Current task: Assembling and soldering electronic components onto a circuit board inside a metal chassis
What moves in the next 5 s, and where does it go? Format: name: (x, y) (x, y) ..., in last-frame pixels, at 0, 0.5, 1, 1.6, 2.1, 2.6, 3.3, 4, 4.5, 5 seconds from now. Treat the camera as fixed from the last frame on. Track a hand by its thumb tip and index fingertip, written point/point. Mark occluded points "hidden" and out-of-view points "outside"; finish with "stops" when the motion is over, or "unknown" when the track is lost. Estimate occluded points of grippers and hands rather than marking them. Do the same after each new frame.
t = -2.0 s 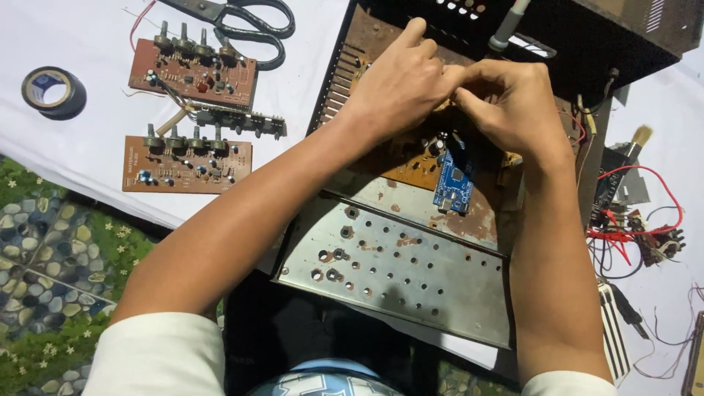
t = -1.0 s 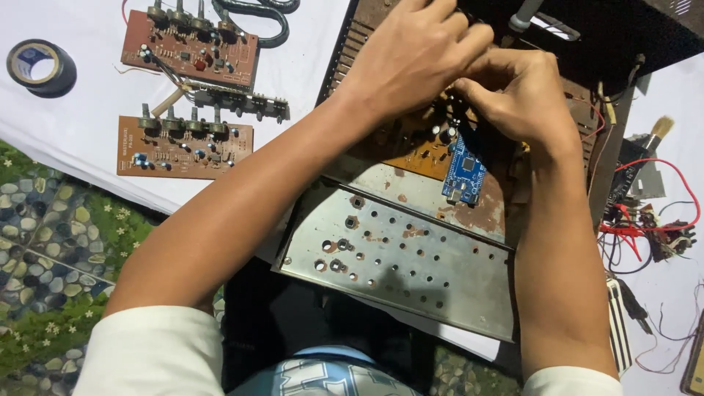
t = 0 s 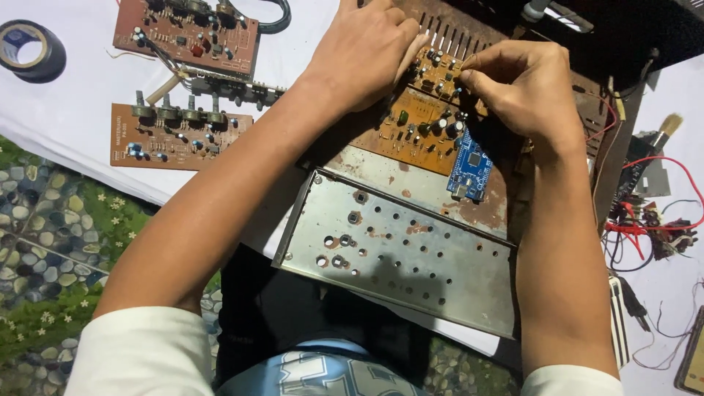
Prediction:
left hand: (429, 29)/(400, 38) (428, 33)/(394, 50) (426, 33)/(400, 45) (423, 36)/(401, 42) stops
right hand: (467, 76)/(468, 69) (471, 75)/(469, 68) (468, 75)/(470, 72) (474, 79)/(481, 78) stops

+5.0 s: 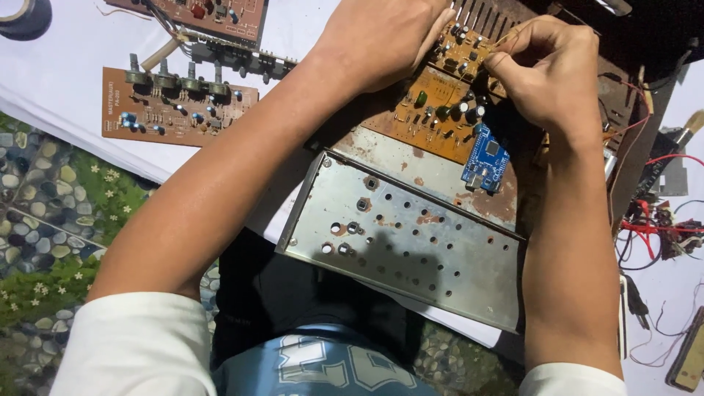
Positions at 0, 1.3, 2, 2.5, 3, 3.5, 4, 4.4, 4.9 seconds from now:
thin yellow wire: (499, 42) (496, 37) (490, 42) (489, 50) (488, 45) (502, 47) (489, 56) (502, 68) (504, 77)
left hand: (444, 8)/(426, 13) (445, 6)/(420, 16) (448, 11)/(422, 21) (442, 12)/(420, 23) (440, 14)/(418, 23) (446, 7)/(421, 18) (426, 16)/(414, 22) (440, 11)/(415, 21) (439, 12)/(417, 21)
right hand: (496, 55)/(504, 57) (492, 53)/(499, 57) (487, 54)/(496, 53) (482, 50)/(486, 47) (481, 52)/(481, 43) (499, 56)/(500, 45) (499, 62)/(496, 53) (498, 68)/(497, 56) (498, 59)/(496, 47)

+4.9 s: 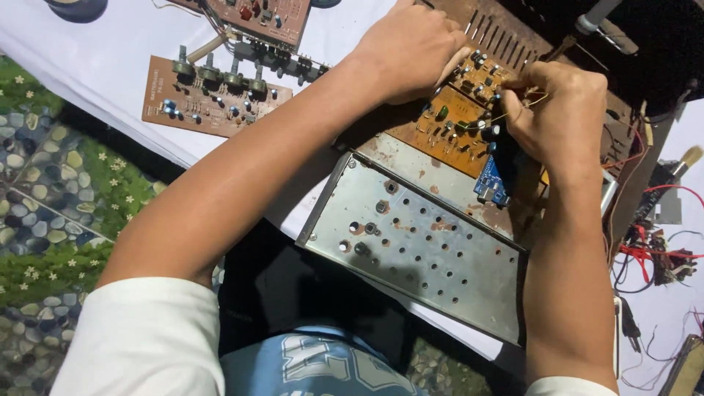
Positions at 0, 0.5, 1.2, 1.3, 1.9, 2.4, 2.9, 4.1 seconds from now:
right hand: (517, 90)/(516, 79) (517, 82)/(521, 80) (513, 81)/(514, 72) (511, 82)/(514, 70) (511, 81)/(519, 79) (507, 77)/(514, 81) (505, 82)/(508, 66) (413, 64)/(445, 7)

